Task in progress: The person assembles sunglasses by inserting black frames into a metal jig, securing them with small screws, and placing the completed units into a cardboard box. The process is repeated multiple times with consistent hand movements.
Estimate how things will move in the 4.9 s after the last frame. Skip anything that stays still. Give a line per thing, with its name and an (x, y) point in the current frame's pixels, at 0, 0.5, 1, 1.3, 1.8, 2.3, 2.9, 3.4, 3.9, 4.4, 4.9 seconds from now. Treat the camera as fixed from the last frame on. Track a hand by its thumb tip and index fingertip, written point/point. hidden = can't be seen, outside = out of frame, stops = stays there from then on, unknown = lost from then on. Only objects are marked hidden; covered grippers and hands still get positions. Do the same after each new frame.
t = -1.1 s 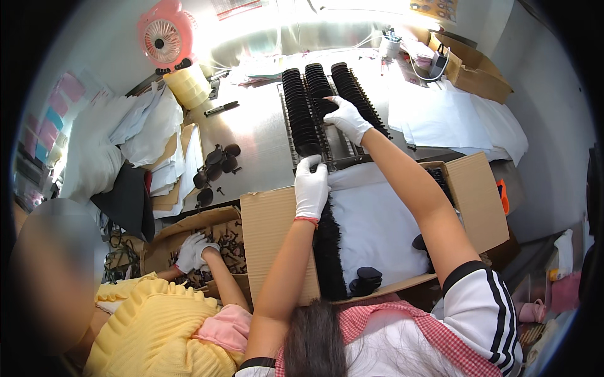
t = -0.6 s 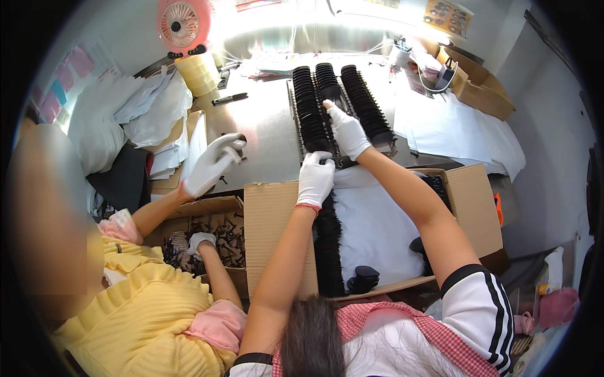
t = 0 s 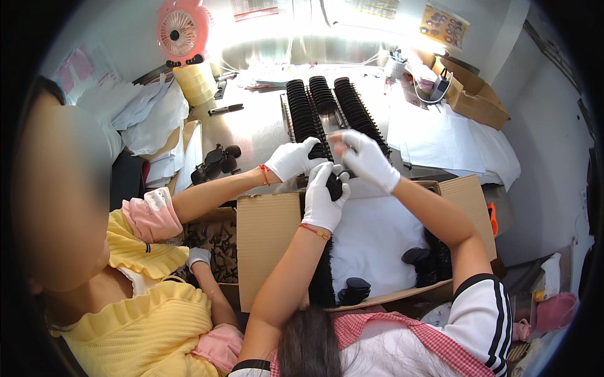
stack of dark sunglass lenses: (334, 186) (355, 177) (357, 174) (355, 166) (356, 172) (356, 171) (341, 160) (344, 196) (333, 203) (396, 213) (410, 251)
left hand: (327, 165)/(328, 164) (359, 179)/(355, 168) (361, 176)/(355, 165) (333, 145)/(341, 141) (360, 173)/(349, 158) (361, 173)/(354, 165) (320, 147)/(319, 143) (336, 191)/(336, 177) (338, 201)/(325, 184) (390, 207)/(396, 194) (391, 267)/(400, 225)
right hand: (339, 152)/(332, 140) (316, 117)/(314, 101) (318, 107)/(309, 95) (351, 146)/(339, 131) (312, 93)/(320, 83) (311, 101)/(303, 89) (337, 165)/(328, 153) (304, 90)/(306, 88) (312, 94)/(304, 89) (385, 226)/(386, 199) (415, 255)/(408, 245)

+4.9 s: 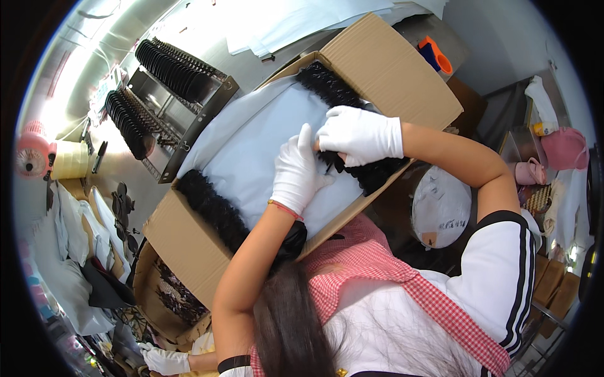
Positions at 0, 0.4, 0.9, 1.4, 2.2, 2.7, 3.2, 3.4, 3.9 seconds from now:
stack of dark sunglass lenses: (138, 144) (138, 144) (138, 144) (140, 130) (149, 160) (176, 129) (169, 118) (151, 123) (151, 129)
left hand: (328, 180)/(305, 129) (338, 159)/(336, 133) (194, 145)/(178, 122) (158, 134)/(131, 126) (156, 149)/(152, 144) (139, 124)/(120, 119) (130, 117)/(126, 117) (145, 128)/(140, 127) (149, 128)/(165, 130)
right hand: (342, 156)/(326, 150) (330, 164)/(317, 126) (334, 151)/(321, 132) (197, 154)/(178, 134) (153, 185)/(128, 131) (185, 148)/(168, 123) (171, 143)/(163, 113) (150, 152)/(145, 107) (155, 154)/(138, 117)

